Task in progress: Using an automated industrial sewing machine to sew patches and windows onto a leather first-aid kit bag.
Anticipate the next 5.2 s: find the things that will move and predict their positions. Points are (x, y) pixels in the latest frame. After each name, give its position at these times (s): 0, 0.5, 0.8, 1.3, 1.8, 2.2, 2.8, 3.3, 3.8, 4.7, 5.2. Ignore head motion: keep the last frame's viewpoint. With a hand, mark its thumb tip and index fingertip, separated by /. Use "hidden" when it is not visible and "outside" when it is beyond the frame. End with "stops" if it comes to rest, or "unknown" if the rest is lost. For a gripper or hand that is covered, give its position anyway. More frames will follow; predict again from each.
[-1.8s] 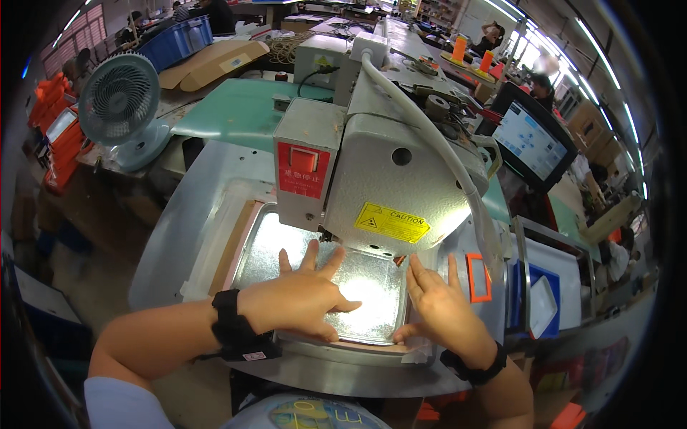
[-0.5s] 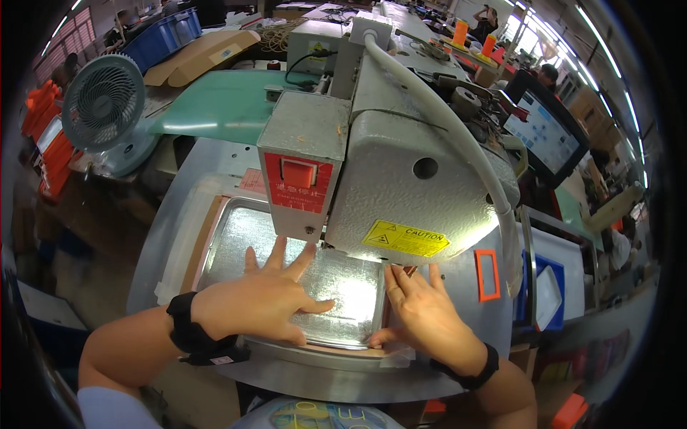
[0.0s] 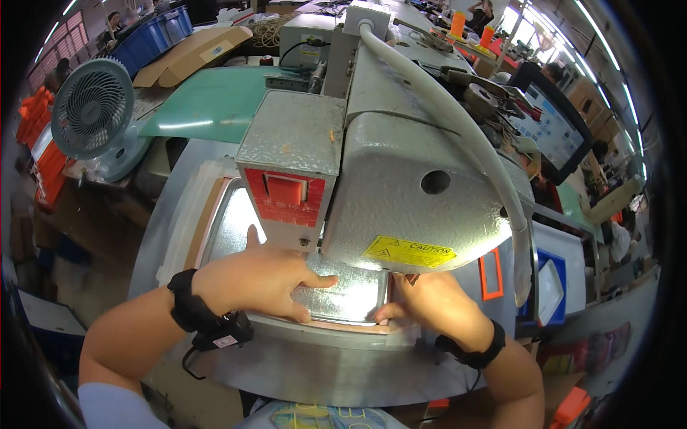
orange first-aid bag shell with silver lining: (317, 270) (322, 268) (341, 267) (351, 267) (354, 258) (333, 276) (328, 284) (322, 322) (287, 383) (210, 328) (224, 353)
left hand: (302, 322)/(327, 287) (312, 288)/(312, 253) (328, 281)/(329, 241) (353, 283)/(345, 253) (351, 282)/(345, 239) (343, 334)/(338, 264) (295, 340)/(297, 325) (287, 361)/(278, 352) (254, 418)/(257, 413) (162, 359)/(143, 361) (157, 359)/(152, 312)
right hand: (376, 325)/(390, 269) (377, 279)/(383, 239) (387, 275)/(396, 215) (407, 286)/(415, 200) (407, 278)/(414, 199) (405, 332)/(419, 263) (408, 345)/(416, 335) (437, 363)/(435, 355) outside (415, 253)/(413, 257) (385, 356)/(377, 300)

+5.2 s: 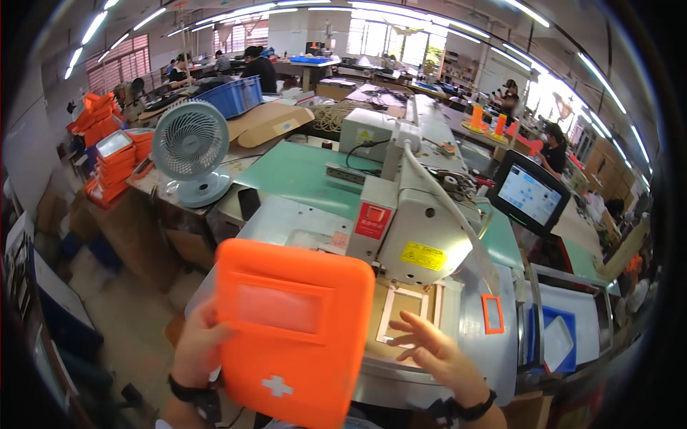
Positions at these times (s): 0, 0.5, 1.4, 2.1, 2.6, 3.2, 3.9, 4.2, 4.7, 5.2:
orange first-aid bag shell with silver lining: (292, 330) (323, 345) (321, 348) (321, 349) (116, 284) (182, 351) (193, 345) stops
orange sewing thread: hidden hidden hidden hidden hidden hidden hidden hidden (470, 225) (468, 249)
left hand: (234, 326)/(238, 295) (285, 333)/(287, 312) (285, 334)/(284, 310) (284, 335)/(285, 310) (102, 317)/(110, 308) (189, 348)/(195, 350) (231, 333)/(241, 316) (369, 376)/(386, 365) (355, 375)/(366, 368) (371, 364)/(381, 356)
right hand: (407, 352)/(403, 313) (374, 376)/(386, 330) (377, 370)/(380, 358) (372, 324)/(381, 321) outside outside (488, 328)/(501, 318) (469, 290)/(469, 275) (480, 233)/(480, 224) (474, 289)/(477, 294)

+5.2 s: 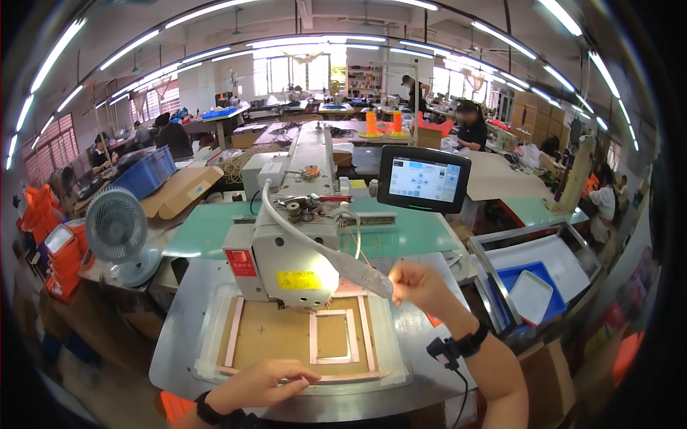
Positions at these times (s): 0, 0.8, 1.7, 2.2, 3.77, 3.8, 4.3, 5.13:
orange sewing thread: (363, 257) (344, 245) (336, 245) (334, 245) (325, 287) (325, 288) (319, 287) (329, 282)
left hand: (305, 385)/(315, 377) (336, 361)/(344, 358) (327, 356)/(336, 352) (326, 357)/(334, 353) (310, 291)/(312, 285) (310, 292)/(313, 287) (301, 292)/(307, 289) (300, 290)/(307, 291)
right hand: (384, 292)/(389, 295) (354, 284)/(348, 280) (351, 272)/(347, 271) (339, 280)/(337, 269) (339, 276)/(335, 268) (339, 276)/(335, 269) (318, 273)/(313, 274) (333, 264)/(334, 263)

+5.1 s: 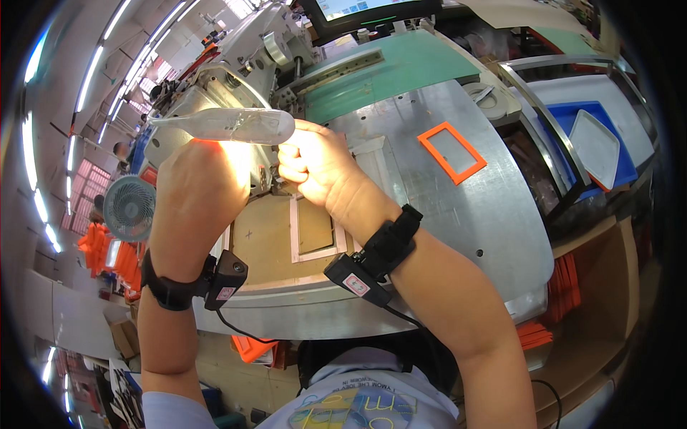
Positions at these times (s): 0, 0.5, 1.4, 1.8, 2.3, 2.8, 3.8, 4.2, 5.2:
orange sewing thread: (268, 156) (266, 144) (280, 142) (279, 142) (293, 147) (304, 134) (286, 173) (276, 180) (286, 220)
left hand: (227, 180)/(226, 179) (229, 168)/(231, 166) (283, 145)/(293, 135) (293, 152)/(300, 138) (311, 157)/(319, 143) (335, 159)/(344, 149) (300, 230)/(314, 217) (296, 236)/(314, 224) (327, 286)/(327, 279)
right hand: (272, 131)/(275, 129) (285, 125)/(289, 129) (295, 150)/(304, 156) (291, 130)/(289, 118) (271, 127)/(273, 117) (289, 122)/(291, 113) (289, 164)/(288, 172) (279, 189)/(282, 192) (448, 218)/(452, 209)

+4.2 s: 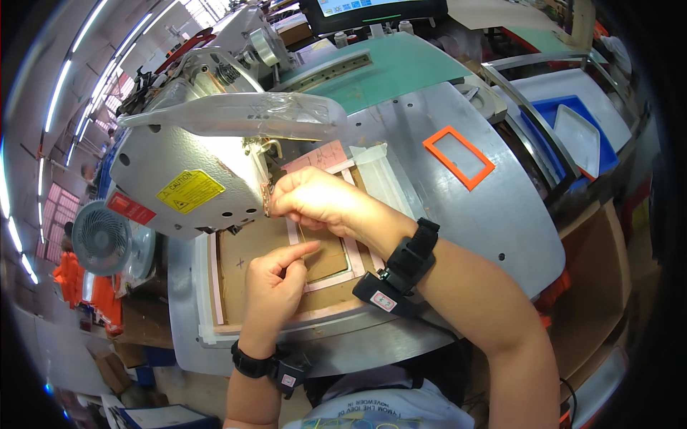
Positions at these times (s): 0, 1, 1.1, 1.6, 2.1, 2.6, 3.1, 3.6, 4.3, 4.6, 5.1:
red-handled thread snips: (177, 53) (177, 53) (177, 53) (182, 59) (501, 147) (361, 267) (357, 265) (338, 171) (320, 188) (319, 187) (329, 181)
orange sewing thread: (268, 198) (292, 247) (291, 243) (297, 251) (302, 260) (308, 268) (315, 266) (295, 213) (294, 215) (298, 214) (305, 214)
left hand: (298, 261)/(315, 245) (351, 317)/(351, 310) (361, 314)/(361, 307) (355, 301)/(352, 298) (341, 285)/(338, 283) (309, 271)/(306, 270) (309, 272)/(306, 271) (287, 222)/(291, 224) (281, 224)/(285, 228) (287, 218)/(293, 222) (296, 230)/(287, 222)
right hand: (272, 208)/(276, 212) (492, 229)/(493, 218) (487, 108)/(482, 89) (218, 37)/(220, 36) (508, 140)/(495, 156) (370, 279)/(385, 260) (365, 272)/(378, 260) (323, 168)/(322, 174) (303, 190)/(304, 189) (302, 203)/(302, 197) (316, 202)/(316, 201)

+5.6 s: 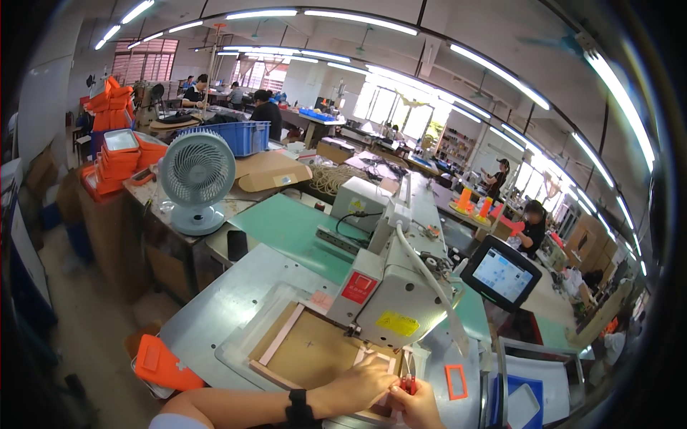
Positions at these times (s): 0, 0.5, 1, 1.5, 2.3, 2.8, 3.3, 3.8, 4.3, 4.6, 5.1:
red-handled thread snips: (409, 378) (421, 353) (427, 339) (497, 306) (396, 363) (389, 352) (388, 353) (389, 352) (390, 352) (398, 375) (402, 404)
left hand: (385, 389)/(390, 380) (358, 366)/(352, 366) (357, 354)/(352, 354) (349, 358)/(343, 358) (358, 353)/(351, 353) (357, 354)/(350, 354) (356, 353)/(350, 353) (356, 353)/(350, 353) (358, 356)/(358, 349) (357, 382)/(369, 367) (307, 361)/(306, 356)
right hand: (390, 388)/(386, 381) (408, 356)/(400, 356) (415, 333)/(408, 340) (501, 310)/(507, 289) (388, 347)/(387, 344) (370, 347)/(371, 345) (369, 348)/(369, 345) (367, 347)/(368, 344) (370, 348)/(371, 347) (382, 388)/(380, 388) (407, 407)/(395, 393)

